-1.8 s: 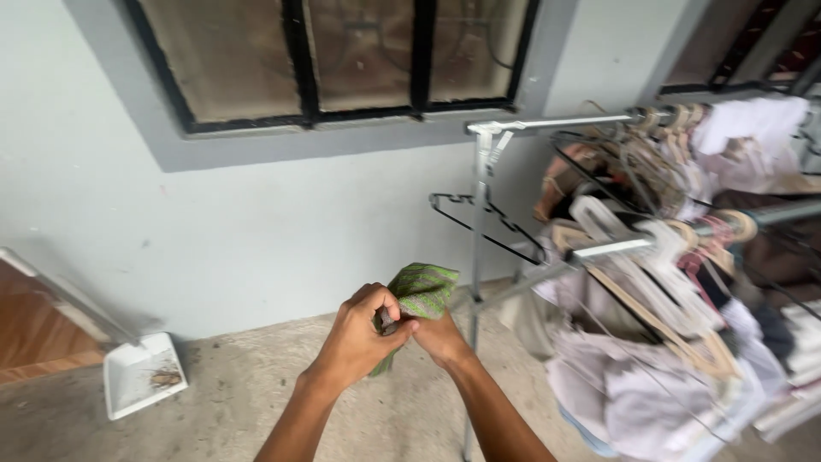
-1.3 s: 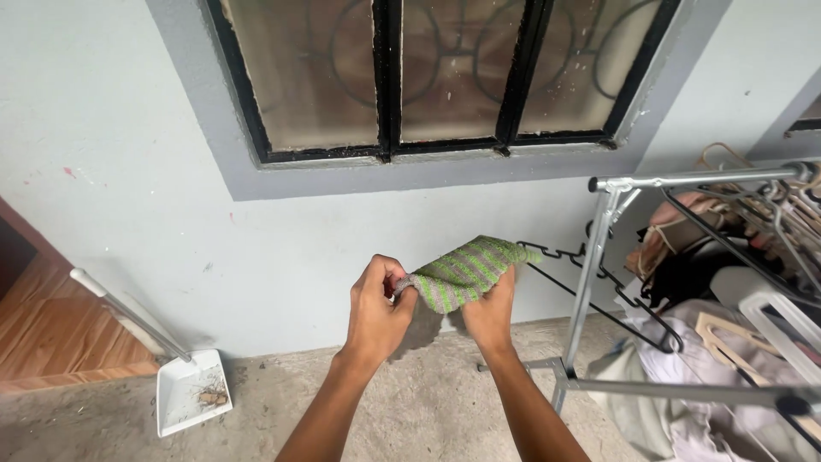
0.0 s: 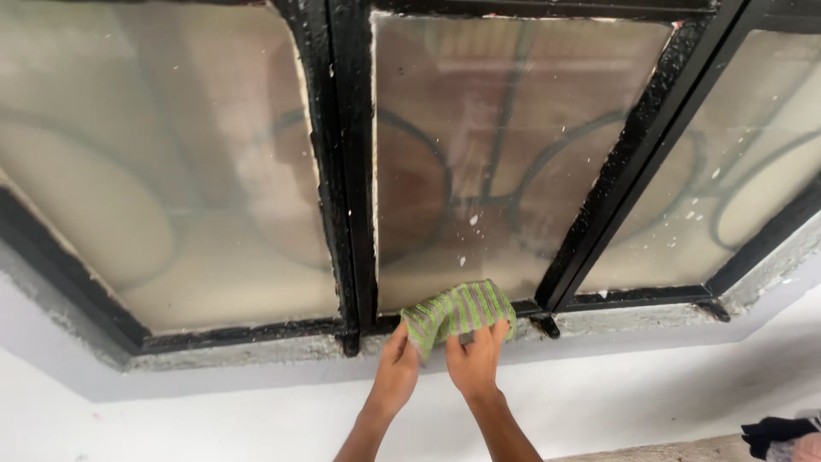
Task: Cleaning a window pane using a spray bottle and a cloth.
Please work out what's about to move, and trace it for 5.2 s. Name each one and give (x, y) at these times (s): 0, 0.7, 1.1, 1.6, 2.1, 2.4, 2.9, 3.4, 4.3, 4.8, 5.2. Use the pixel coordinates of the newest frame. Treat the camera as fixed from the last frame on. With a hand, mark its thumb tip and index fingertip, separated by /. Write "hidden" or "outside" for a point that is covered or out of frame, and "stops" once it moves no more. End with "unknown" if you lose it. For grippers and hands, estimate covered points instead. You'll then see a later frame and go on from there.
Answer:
green and gray striped cloth: (458, 316) (439, 296) (445, 270) (446, 285) (460, 263) (470, 256) (440, 264) (452, 281) (461, 303) (442, 292) (448, 296)
left hand: (419, 335)/(429, 312) (415, 311)/(425, 297) (431, 282)/(420, 262) (431, 305)/(418, 285) (442, 292)/(428, 269) (405, 299)/(400, 285) (385, 261)/(372, 237) (379, 263)/(371, 236) (375, 261)/(359, 235) stops
right hand: (452, 327)/(463, 298) (441, 316)/(448, 292) (440, 284)/(453, 257) (446, 303)/(457, 279) (449, 274)/(474, 250) (438, 271)/(455, 263) (406, 275)/(426, 251) (434, 286)/(442, 282) (441, 309)/(445, 283) (422, 301)/(424, 282) (429, 302)/(434, 284)

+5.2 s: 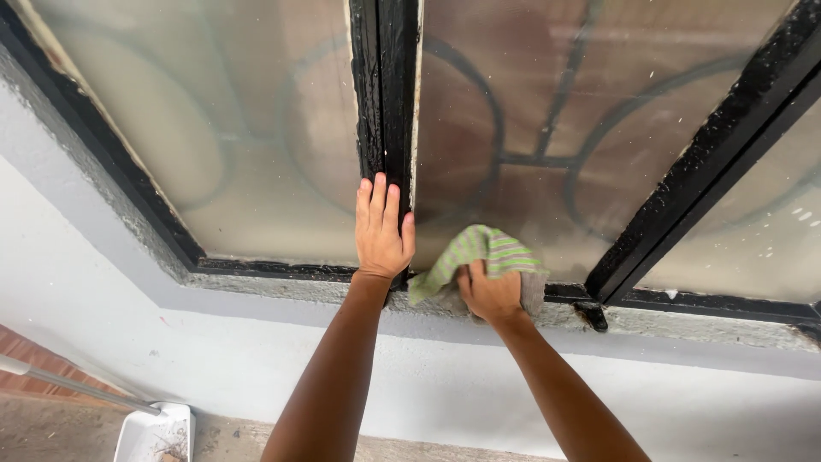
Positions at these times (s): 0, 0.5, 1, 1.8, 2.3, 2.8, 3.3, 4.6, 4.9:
green and gray striped cloth: (482, 264) (455, 276) (450, 282) (444, 256) (452, 238) (453, 225) (473, 193) (479, 241) (460, 245)
left hand: (408, 214)/(393, 184) (406, 214)/(392, 185) (405, 210)/(391, 181) (404, 212)/(391, 183) (404, 214)/(393, 184) (401, 216)/(396, 187) (409, 218)/(397, 190) (483, 306)/(483, 305) (455, 262)/(444, 251)
right hand: (462, 267)/(470, 250) (433, 283)/(429, 265) (425, 288)/(429, 286) (434, 247)/(437, 243) (429, 239)/(430, 212) (416, 236)/(419, 203) (422, 206)/(446, 176) (470, 248)/(472, 234) (475, 260)/(475, 242)

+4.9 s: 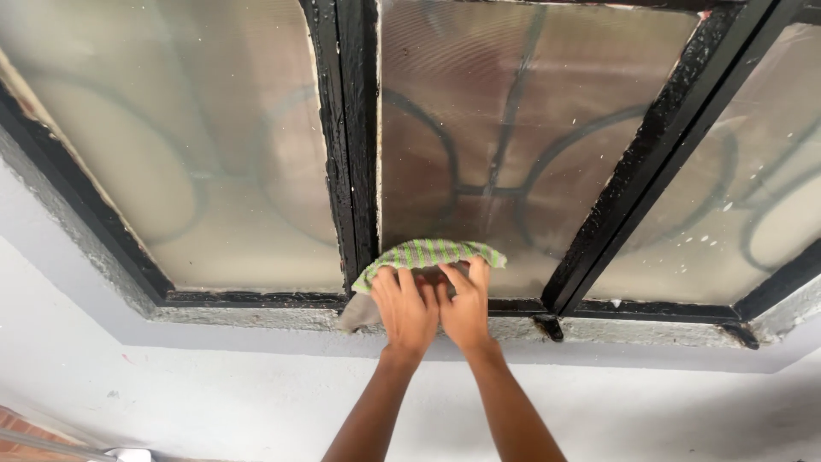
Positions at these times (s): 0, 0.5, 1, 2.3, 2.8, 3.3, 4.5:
green and gray striped cloth: (426, 267) (454, 297) (493, 308) (488, 230) (497, 203) (508, 172) (524, 118)
left hand: (422, 283)/(411, 273) (454, 307)/(438, 285) (493, 321)/(482, 293) (469, 230)/(435, 207) (482, 194)/(460, 174) (494, 164)/(468, 141) (500, 106)/(475, 70)
right hand: (440, 280)/(439, 264) (458, 312)/(480, 290) (503, 301)/(525, 298) (513, 227)/(536, 227) (524, 191)/(547, 189) (536, 160)/(555, 164) (542, 112)/(561, 123)

